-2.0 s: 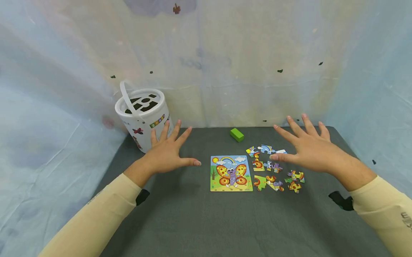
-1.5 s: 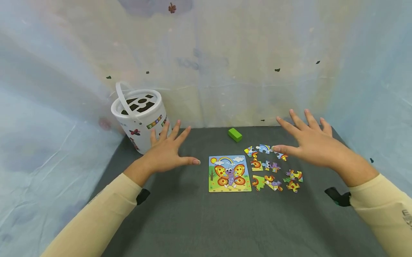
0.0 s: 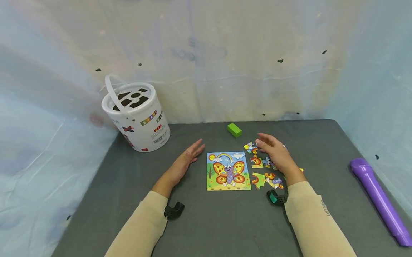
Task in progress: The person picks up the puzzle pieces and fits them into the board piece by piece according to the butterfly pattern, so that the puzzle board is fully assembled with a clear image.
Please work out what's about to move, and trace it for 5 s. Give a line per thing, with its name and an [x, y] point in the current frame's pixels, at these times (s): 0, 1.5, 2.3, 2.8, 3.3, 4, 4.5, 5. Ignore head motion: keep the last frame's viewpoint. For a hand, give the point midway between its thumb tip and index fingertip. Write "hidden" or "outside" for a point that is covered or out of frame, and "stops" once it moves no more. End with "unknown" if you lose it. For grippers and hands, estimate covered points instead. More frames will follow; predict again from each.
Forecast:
sun corner puzzle piece: [250, 148] [235, 154] [216, 159] stops
left hand: [193, 145] [208, 172] stops
right hand: [256, 137] [236, 150] [220, 171] [211, 172] [210, 169] [240, 138] [270, 125] [281, 129]

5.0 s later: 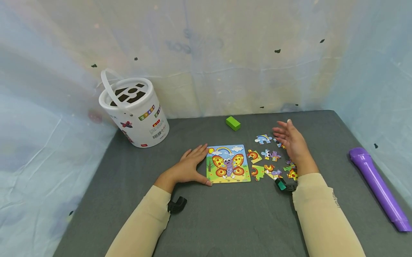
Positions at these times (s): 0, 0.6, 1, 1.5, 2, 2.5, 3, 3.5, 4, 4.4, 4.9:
blue rainbow puzzle piece: [263, 138] [263, 139] [261, 139] [255, 140] [236, 145] [224, 152] [223, 152] [221, 151] [221, 151] [221, 150] [225, 150]
right hand: [279, 121] [264, 139] [264, 139] [260, 135] [240, 142] [230, 149] [226, 151] [219, 161] [218, 163] [217, 161] [232, 138]

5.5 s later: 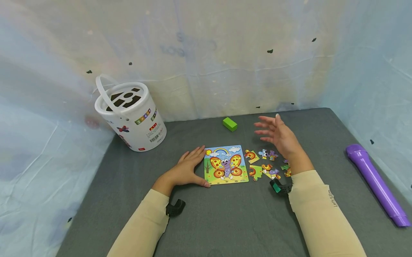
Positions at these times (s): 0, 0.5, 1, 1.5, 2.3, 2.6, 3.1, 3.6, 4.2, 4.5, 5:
cloud corner puzzle piece: [278, 142] [278, 142] [278, 142] [278, 141] [263, 139] [250, 143] [236, 150] stops
right hand: [264, 117] [290, 113] [283, 129] [278, 140] [264, 134] [252, 139] [236, 147] [234, 147] [229, 161] [229, 161] [238, 144]

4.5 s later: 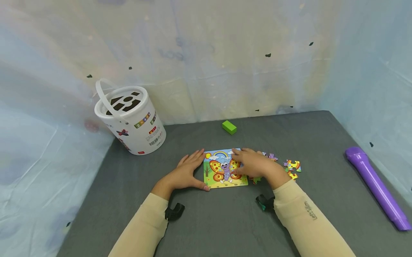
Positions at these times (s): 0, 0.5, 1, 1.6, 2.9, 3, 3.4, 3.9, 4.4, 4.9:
purple butterfly face puzzle piece: [270, 156] [270, 156] [270, 156] [270, 156] [265, 157] [263, 156] [249, 159] [228, 165] [226, 165] [225, 166]
right hand: [229, 164] [237, 147] [255, 137] [265, 148] [262, 154] [260, 152] [247, 154] [228, 161] [224, 162] [218, 173]

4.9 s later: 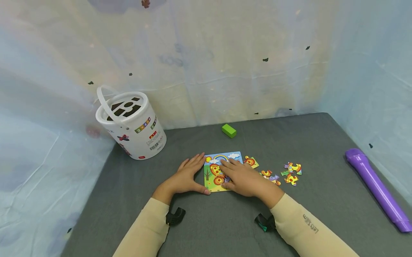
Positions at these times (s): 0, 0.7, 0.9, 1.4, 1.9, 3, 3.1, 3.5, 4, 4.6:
right hand: [218, 176] [217, 178] [216, 178] [215, 179] [214, 177] [273, 149] [282, 146] [302, 146] [295, 168] [291, 161]

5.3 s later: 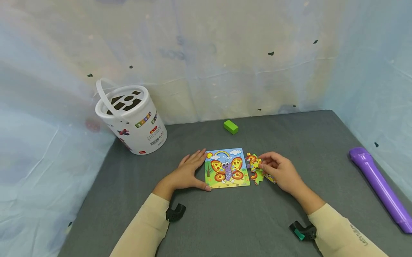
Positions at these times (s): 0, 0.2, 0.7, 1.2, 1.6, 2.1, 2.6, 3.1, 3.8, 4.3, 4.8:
yellow and purple wing puzzle piece: [255, 163] [248, 162] [236, 164] [234, 167] [233, 165] [234, 165] [234, 164] [235, 166] stops
right hand: [258, 162] [248, 162] [237, 161] [230, 169] [228, 178] [228, 178] [227, 178] [228, 171] [257, 143] [250, 159] [251, 159]

